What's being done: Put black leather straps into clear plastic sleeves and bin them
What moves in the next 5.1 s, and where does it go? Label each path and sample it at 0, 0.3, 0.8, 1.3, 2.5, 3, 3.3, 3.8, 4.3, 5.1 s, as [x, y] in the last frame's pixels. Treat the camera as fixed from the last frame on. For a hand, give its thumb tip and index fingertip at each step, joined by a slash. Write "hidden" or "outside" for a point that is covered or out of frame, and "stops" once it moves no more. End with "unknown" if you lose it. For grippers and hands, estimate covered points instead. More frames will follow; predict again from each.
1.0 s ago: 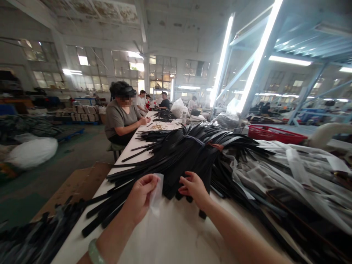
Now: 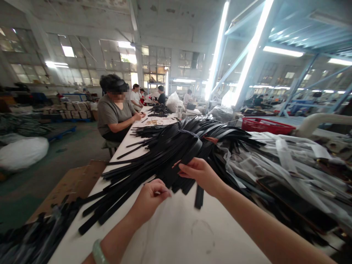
clear plastic sleeve: [161, 222] [154, 225] [155, 227] [151, 232] [164, 227] [163, 234] [162, 247] [160, 251] [169, 232] [175, 201]
black leather strap: [196, 147] [199, 152] [197, 157] [196, 159] [177, 181] [180, 189] [176, 201] [173, 206] [175, 208] [177, 196]
left hand: [171, 194]/[171, 199] [168, 197]/[162, 199] [170, 195]/[168, 196] [170, 196]/[169, 197] [177, 192]/[172, 202] [179, 199]/[172, 208] [179, 196]/[173, 206] [179, 199]/[171, 208] [180, 195]/[176, 205] [175, 193]/[174, 210]
right hand: [179, 166]/[176, 168] [180, 173]/[176, 173] [180, 180]/[176, 180] [179, 181]/[175, 183] [175, 180]/[174, 190] [177, 181]/[178, 191] [175, 182]/[173, 191] [179, 181]/[177, 185] [175, 186]/[179, 190] [177, 178]/[177, 186]

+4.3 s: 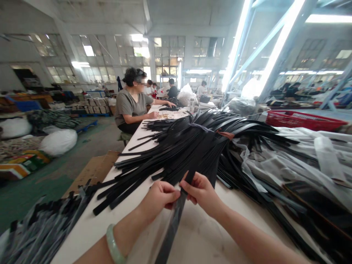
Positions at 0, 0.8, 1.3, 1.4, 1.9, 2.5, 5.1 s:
clear plastic sleeve: [172, 230] [180, 198] [180, 208] [179, 205] [173, 202] [172, 203] hidden
black leather strap: [180, 205] [182, 193] [180, 208] [179, 205] [173, 202] [172, 205] hidden
left hand: [185, 193]/[182, 202] [180, 190]/[179, 207] [186, 199]/[185, 214] [184, 194]/[184, 211] [183, 192]/[180, 196] [183, 186]/[179, 191] unknown
right hand: [180, 183]/[186, 188] [183, 175]/[184, 182] [200, 160]/[199, 165] [196, 163]/[197, 167] [185, 165]/[183, 175] [178, 178]/[183, 187] [199, 165]/[197, 163]

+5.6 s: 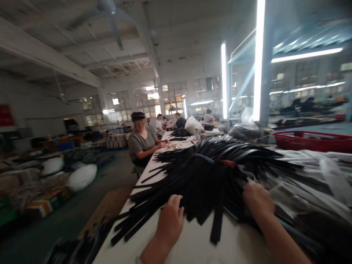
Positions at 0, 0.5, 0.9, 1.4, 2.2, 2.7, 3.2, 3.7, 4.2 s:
clear plastic sleeve: [252, 183] [186, 228] [193, 222] [185, 239] [195, 244] [172, 232] [167, 233] [171, 241] [173, 247]
left hand: [179, 210]/[183, 198] [185, 223]/[191, 220] [182, 212]/[178, 192] [186, 217]/[188, 204] [180, 224]/[186, 222] [179, 208]/[173, 214] [175, 203]/[172, 201] [181, 209]/[177, 203] [186, 215]/[181, 206]
right hand: [246, 185]/[246, 188] [189, 212]/[193, 221] [187, 215]/[183, 208] [192, 211]/[187, 209] [194, 204]/[194, 200] [183, 218]/[182, 195] [201, 204]/[204, 202] [196, 188]/[200, 189] [196, 190]/[200, 190]

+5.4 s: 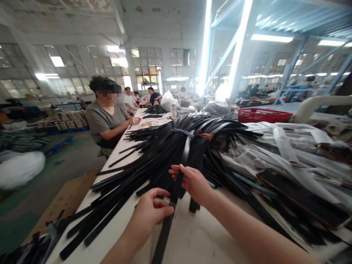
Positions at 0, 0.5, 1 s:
clear plastic sleeve: [163, 236] [160, 242] [157, 241]
black leather strap: [179, 182] [176, 186] [176, 190]
left hand: [175, 207]/[167, 194] [172, 196]/[173, 204] [172, 197]/[174, 217]

